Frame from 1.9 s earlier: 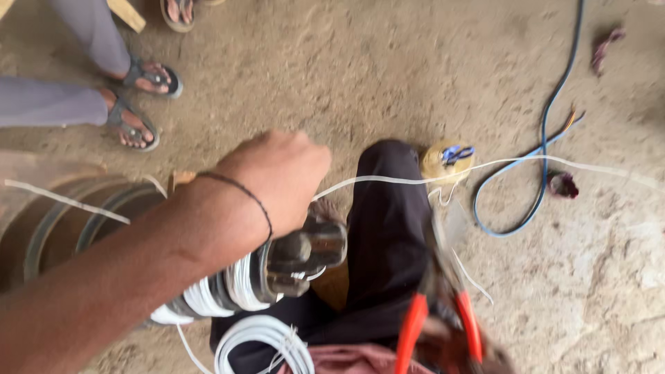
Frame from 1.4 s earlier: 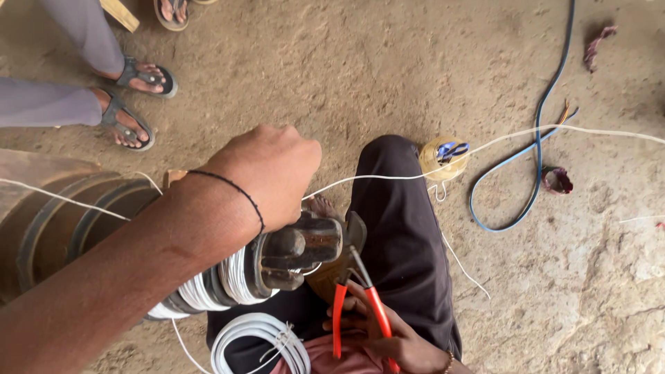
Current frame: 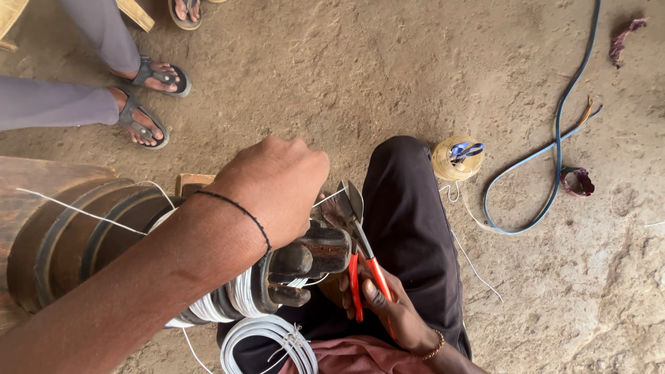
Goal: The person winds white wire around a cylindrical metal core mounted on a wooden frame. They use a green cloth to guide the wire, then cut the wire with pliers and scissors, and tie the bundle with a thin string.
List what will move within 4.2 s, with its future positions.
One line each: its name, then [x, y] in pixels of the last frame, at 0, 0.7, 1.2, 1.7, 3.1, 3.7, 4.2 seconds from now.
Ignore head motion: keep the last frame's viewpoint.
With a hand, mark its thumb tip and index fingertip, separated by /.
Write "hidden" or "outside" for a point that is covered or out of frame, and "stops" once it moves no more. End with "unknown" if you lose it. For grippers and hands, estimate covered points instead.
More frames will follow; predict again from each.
wooden coil winding frame with stepped cores and wound wire: [125, 229] [126, 232] [158, 224] [176, 214] [237, 211] [199, 242] [269, 230]
red-handled cutting pliers: [359, 249] [535, 213] hidden hidden hidden hidden hidden
left hand: [292, 199]/[302, 186] [293, 201]/[300, 191] [323, 196]/[329, 180] [332, 202]/[332, 172] outside outside [100, 254]/[107, 271]
right hand: [369, 280]/[344, 283] [511, 240]/[505, 215] [509, 216]/[514, 203] [353, 204]/[338, 198] [357, 178]/[339, 170] [345, 145]/[334, 132] [405, 192]/[390, 206]

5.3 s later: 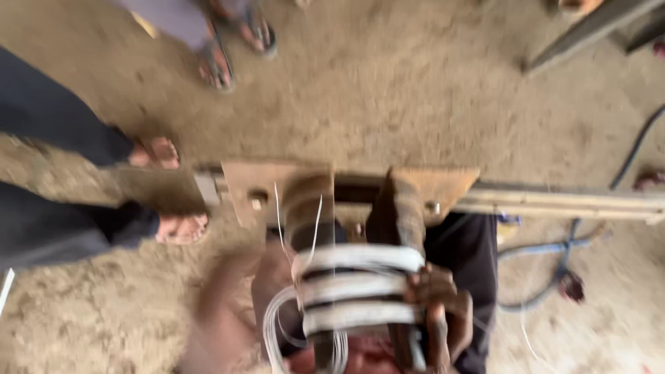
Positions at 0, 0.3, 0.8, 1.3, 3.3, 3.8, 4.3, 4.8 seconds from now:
wooden coil winding frame with stepped cores and wound wire: [359, 223] [351, 221] [352, 232] [355, 219] hidden hidden [295, 223] [325, 212]
thin white string: [476, 345] [476, 345] [476, 345] [476, 345] [476, 345] [457, 287] [519, 285] [590, 276]
round coil of white wire: [301, 330] [301, 330] [301, 330] [301, 330] hidden hidden hidden [309, 359]
left hand: [297, 272]/[285, 245] [367, 345]/[366, 307] [359, 358]/[363, 329] [354, 361]/[366, 320] unknown
right hand: [441, 302]/[424, 301] [415, 316]/[423, 297] [429, 307]/[413, 299] [424, 292]/[403, 255] [525, 259]/[526, 254] [493, 231]/[495, 234] [552, 277]/[565, 252] [586, 354]/[562, 313]

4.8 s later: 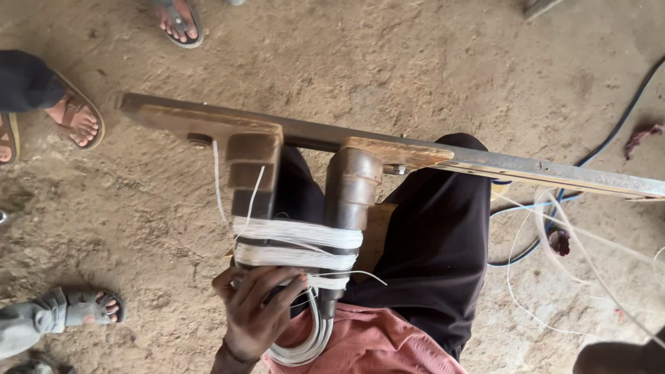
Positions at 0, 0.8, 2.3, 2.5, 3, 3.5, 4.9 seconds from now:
wooden coil winding frame with stepped cores and wound wire: [306, 182] [311, 179] [318, 181] [314, 183] [306, 187] [324, 188] [323, 186]
thin white string: [582, 237] [431, 245] [442, 249] [446, 252] [440, 256] [449, 260] [428, 252]
round coil of white wire: [296, 332] [298, 334] [286, 318] stops
left hand: [294, 283]/[303, 279] [308, 292]/[309, 282] [329, 310]/[315, 285] [334, 304]/[320, 282] [327, 307]/[317, 297] [333, 295]/[327, 276] [335, 325]/[348, 315]
right hand: [574, 317]/[552, 278] [474, 289]/[472, 259] [338, 289]/[333, 273] [340, 290]/[340, 279] [349, 300]/[326, 271] [359, 301]/[347, 274] [377, 336]/[375, 298]

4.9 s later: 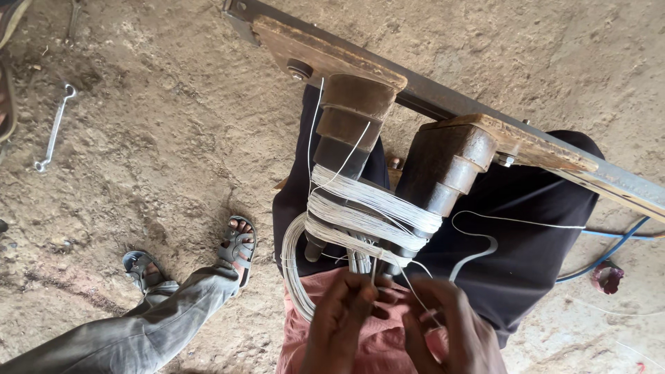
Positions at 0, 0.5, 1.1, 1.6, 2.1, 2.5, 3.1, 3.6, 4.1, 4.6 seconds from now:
thin white string: [483, 247] [476, 234] [479, 234] [476, 236] [477, 238] [476, 233] stops
left hand: [368, 289]/[382, 284] [365, 304]/[364, 299] [350, 291]/[356, 283] [363, 288]/[359, 294] [379, 297]/[368, 293] [376, 290]/[369, 290] [384, 293]/[377, 289] [392, 296]/[382, 281] stops
right hand: [408, 313]/[416, 277] [412, 302]/[414, 282] [367, 304]/[369, 298] [381, 291]/[380, 276] [387, 281]/[393, 263] [391, 282]/[399, 258] [394, 278]/[395, 266] [396, 281]/[402, 259] [401, 276]/[403, 265] [398, 280]/[397, 266]

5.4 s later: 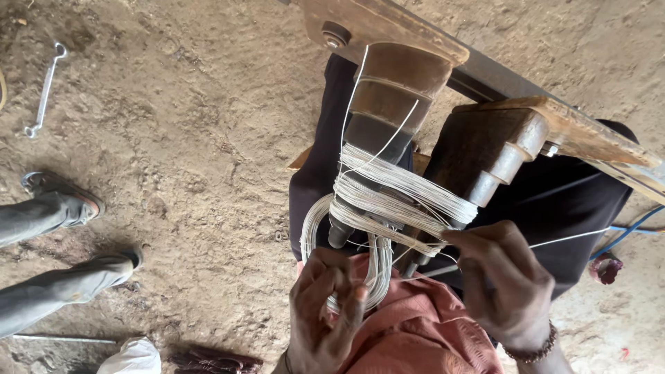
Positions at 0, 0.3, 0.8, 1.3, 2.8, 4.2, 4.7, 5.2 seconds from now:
blue-handled scissors: hidden hidden hidden hidden hidden hidden [534, 165] [558, 175]
thin white string: [540, 244] [529, 245] [520, 246] [512, 245] [511, 234] hidden hidden hidden
left hand: [363, 283]/[358, 294] [380, 268]/[364, 294] [401, 263]/[395, 249] [403, 258]/[406, 253] [392, 257]/[393, 248] unknown
right hand: [461, 246]/[453, 236] [434, 263]/[436, 241] [430, 265]/[437, 249] [412, 283]/[419, 268] [404, 268]/[420, 250] [493, 246]/[495, 245] [450, 211]/[459, 223] [612, 172]/[646, 167]

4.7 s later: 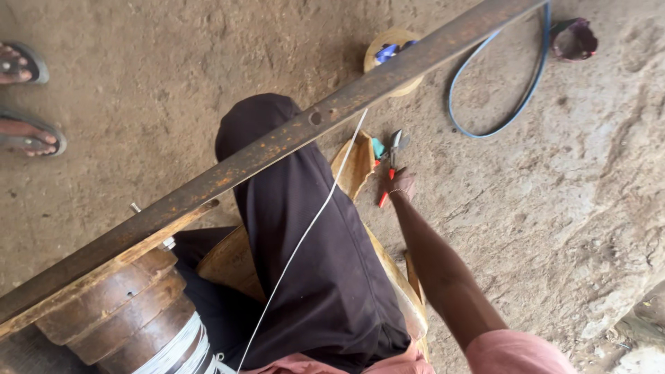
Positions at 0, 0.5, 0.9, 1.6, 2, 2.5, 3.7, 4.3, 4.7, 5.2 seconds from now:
blue-handled scissors: [393, 52] [403, 50] [534, 135] [321, 356] [337, 353] outside [336, 342] [321, 343] [314, 353] [456, 339]
thin white string: hidden hidden [301, 279] [235, 329] [191, 368] [244, 332] [233, 329] [220, 343] [240, 338] outside
right hand: [381, 165]/[400, 162] [393, 31]/outside [461, 137]/[479, 105] [296, 367]/[270, 338] outside/[290, 357] outside outside/[303, 366] outside/[295, 367] outside [385, 353]/[370, 308]

